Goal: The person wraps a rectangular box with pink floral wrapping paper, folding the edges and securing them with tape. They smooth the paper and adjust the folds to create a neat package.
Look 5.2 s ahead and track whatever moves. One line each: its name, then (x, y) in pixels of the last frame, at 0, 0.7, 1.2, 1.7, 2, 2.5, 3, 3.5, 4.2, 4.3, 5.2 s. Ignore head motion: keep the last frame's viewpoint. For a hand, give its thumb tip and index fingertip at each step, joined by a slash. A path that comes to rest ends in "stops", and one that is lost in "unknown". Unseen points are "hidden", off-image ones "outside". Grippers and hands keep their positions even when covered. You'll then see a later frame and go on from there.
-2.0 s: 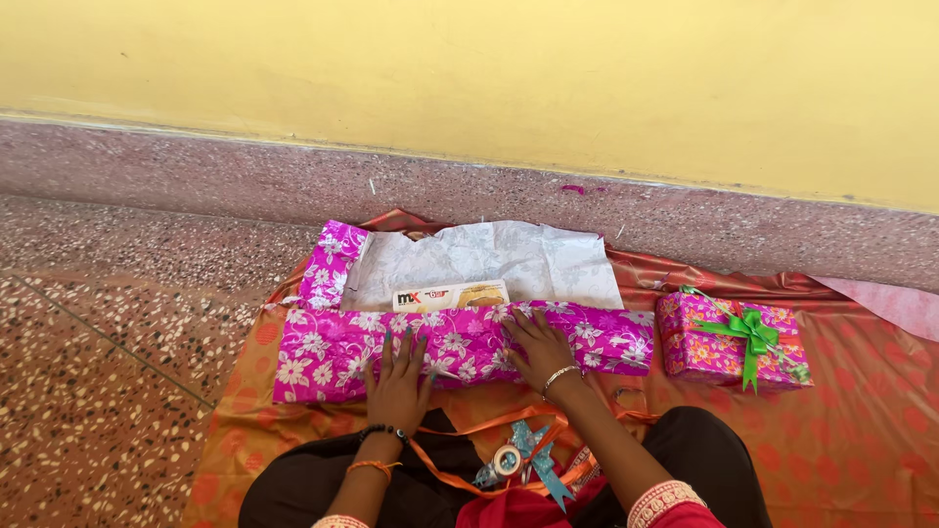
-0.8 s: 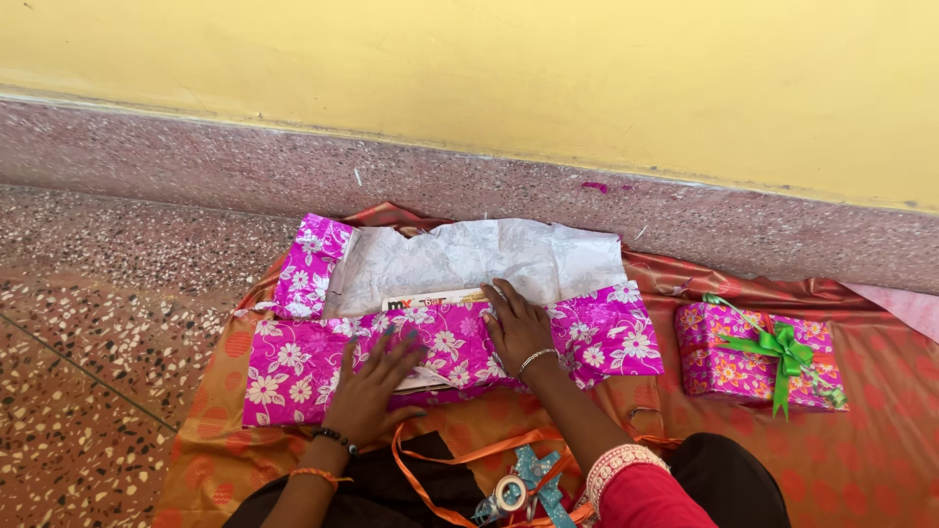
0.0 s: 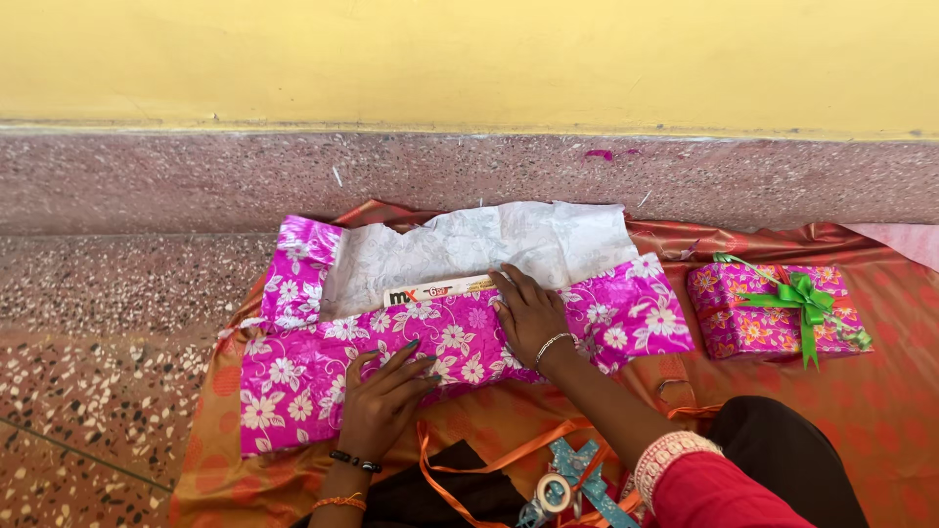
pink floral wrapping paper: (458, 320) (470, 321) (470, 317) (468, 316) (470, 317) (470, 318) (475, 317) (472, 312) (458, 314) (457, 321) (464, 349)
white printed MX box: (445, 295) (445, 295) (445, 295) (445, 295) (445, 295) (445, 295) (445, 295) (445, 295) (454, 288) (451, 294) (443, 337)
left hand: (425, 390)/(432, 385) (418, 397)/(420, 379) (414, 387)/(409, 383) (415, 380)/(412, 373) (416, 379)/(412, 371) (422, 379)/(411, 363) (424, 383)/(414, 355) (417, 376)/(419, 362) (407, 368)/(400, 344) (423, 366)/(409, 327) (396, 361)/(367, 319)
right hand: (500, 306)/(496, 274) (505, 385)/(499, 367) (506, 379)/(507, 372) (509, 377)/(511, 374) (506, 379)/(511, 369) (493, 398)/(496, 363) (453, 379)/(456, 369) (461, 379)/(460, 369) (477, 335)/(479, 291) (474, 342)/(480, 290) (486, 341)/(471, 313)

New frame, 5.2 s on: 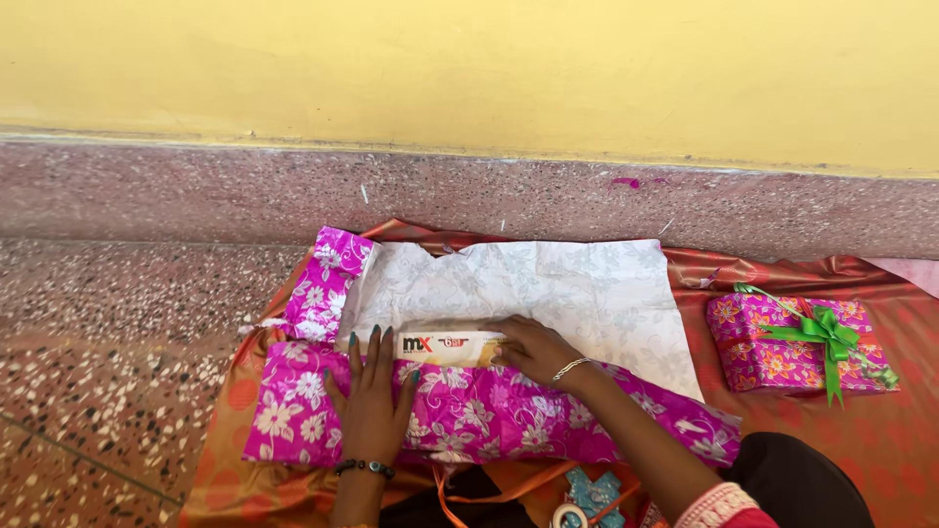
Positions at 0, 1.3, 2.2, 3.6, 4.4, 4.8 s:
pink floral wrapping paper: (481, 364) (481, 367) (501, 388) (506, 381) (500, 393) (499, 392)
left hand: (414, 374)/(386, 332) (492, 375)/(463, 332) (475, 369)/(462, 338) (461, 383)/(465, 367) (451, 381)/(462, 378) (452, 381)/(462, 376)
right hand: (503, 356)/(487, 327) (508, 312)/(509, 293) (557, 363)/(542, 348) (723, 350)/(723, 341) (578, 422)/(572, 401) (644, 423)/(644, 412)

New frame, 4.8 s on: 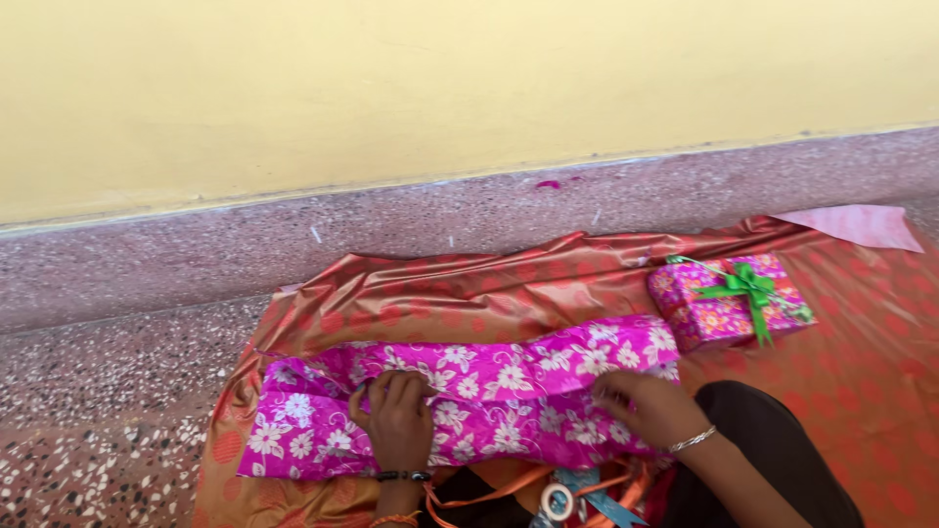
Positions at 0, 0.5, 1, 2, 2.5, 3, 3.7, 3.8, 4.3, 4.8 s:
left hand: (421, 398)/(428, 392) (416, 397)/(422, 389) (410, 399)/(419, 389) (417, 389)/(418, 371) (439, 461)/(413, 422) (427, 440)/(400, 413) (281, 436)/(288, 437) (271, 435)/(278, 434) (245, 429)/(295, 405) (234, 440)/(241, 433)
right hand: (604, 404)/(602, 394) (656, 333)/(658, 307) (637, 317)/(626, 327) (471, 404)/(457, 359) (441, 388)/(435, 378) (435, 407)/(429, 377) stops

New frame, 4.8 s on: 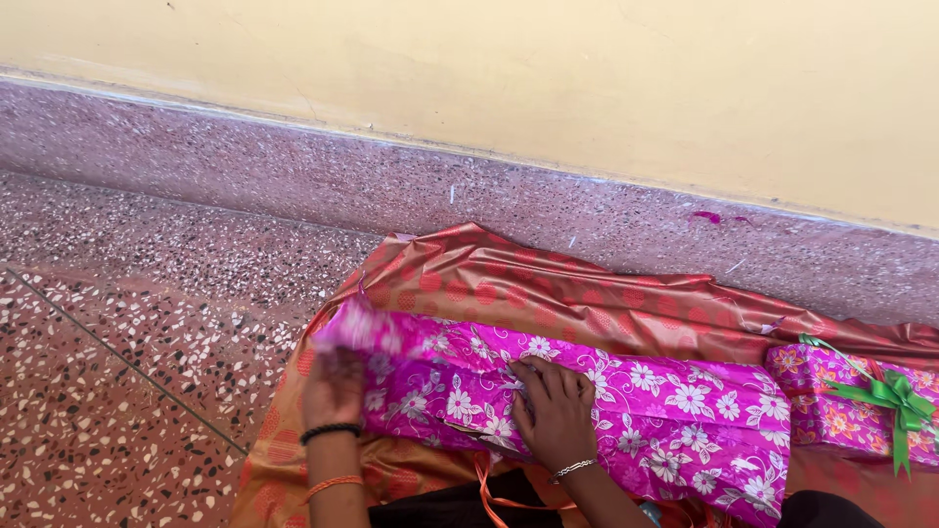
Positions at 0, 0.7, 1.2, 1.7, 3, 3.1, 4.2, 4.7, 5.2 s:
pink floral wrapping paper: (560, 406) (549, 400) (541, 395) (540, 400) (539, 370) (541, 366) (558, 371) (579, 369) (581, 364)
left hand: (319, 352)/(326, 348) (317, 344)/(262, 335) (248, 353)/(239, 348) (462, 347)/(447, 312) (520, 418)/(515, 351) (528, 409)/(517, 347) (547, 404)/(518, 350) (551, 379)/(525, 332) (556, 392)/(543, 345)
right hand: (516, 397)/(517, 364) (517, 394)/(519, 362) (516, 392)/(518, 359) (518, 394)/(518, 361) (601, 418)/(576, 374) (603, 421)/(580, 371) (624, 336)/(620, 327) (645, 336)/(635, 317) (628, 354)/(629, 320)

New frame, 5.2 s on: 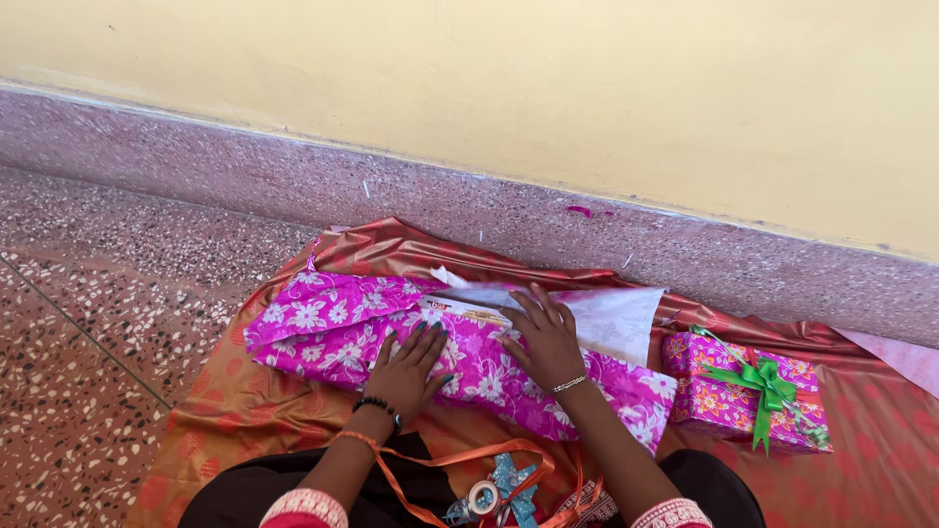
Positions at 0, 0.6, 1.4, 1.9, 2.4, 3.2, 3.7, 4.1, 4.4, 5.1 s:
pink floral wrapping paper: (467, 349) (465, 339) (465, 342) (454, 344) (454, 369) (452, 370) (465, 382) (468, 383) (475, 385) (468, 373)
white printed MX box: (469, 311) (458, 301) (465, 303) (449, 304) hidden hidden (459, 334) (453, 326) (461, 331) (468, 324)
left hand: (447, 376)/(442, 334) (435, 368)/(440, 325) (401, 378)/(431, 332) (399, 388)/(424, 334) (393, 401)/(415, 341) (389, 391)/(359, 362) (369, 389)/(389, 391) (364, 380)/(385, 389) (358, 376)/(395, 394) (363, 331)/(396, 339)
right hand: (502, 340)/(505, 311) (470, 369)/(475, 304) (493, 313)/(494, 276) (486, 297)/(491, 292) (473, 363)/(473, 353) (467, 366)/(481, 328) (496, 336)/(506, 332) (469, 353)/(477, 327) (497, 341)/(496, 341) (492, 341)/(499, 325)

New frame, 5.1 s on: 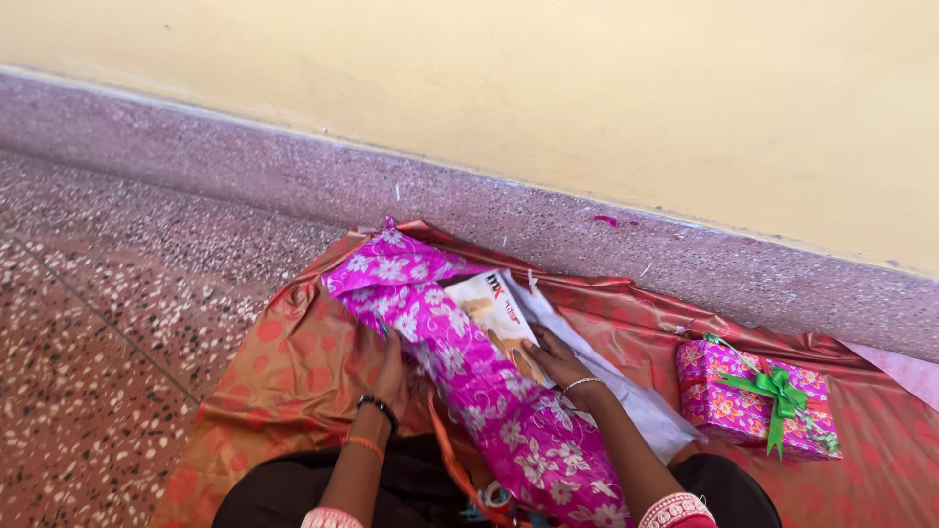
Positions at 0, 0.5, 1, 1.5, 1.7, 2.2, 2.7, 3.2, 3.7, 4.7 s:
pink floral wrapping paper: (496, 374) (495, 373) (482, 382) (481, 381) (480, 381) (468, 391) (473, 388) (476, 389) stops
white printed MX box: (496, 326) (463, 368) (445, 372) (452, 371) (457, 375) (468, 375) hidden hidden hidden hidden
left hand: (393, 330)/(421, 340) (369, 355)/(378, 350) (361, 366)/(342, 360) (440, 412)/(416, 360) (449, 399)/(423, 351) (445, 368)/(413, 337) (448, 365)/(416, 336) (434, 361)/(418, 338) (421, 374)/(461, 340) (426, 377)/(457, 348)
right hand: (523, 342)/(526, 327) (491, 359)/(492, 351) (473, 358)/(468, 344) (538, 319)/(555, 274) (533, 332)/(538, 301) (509, 395)/(496, 372) (503, 391)/(485, 380) (513, 406)/(504, 379) (518, 403)/(505, 380) (607, 462)/(607, 440)

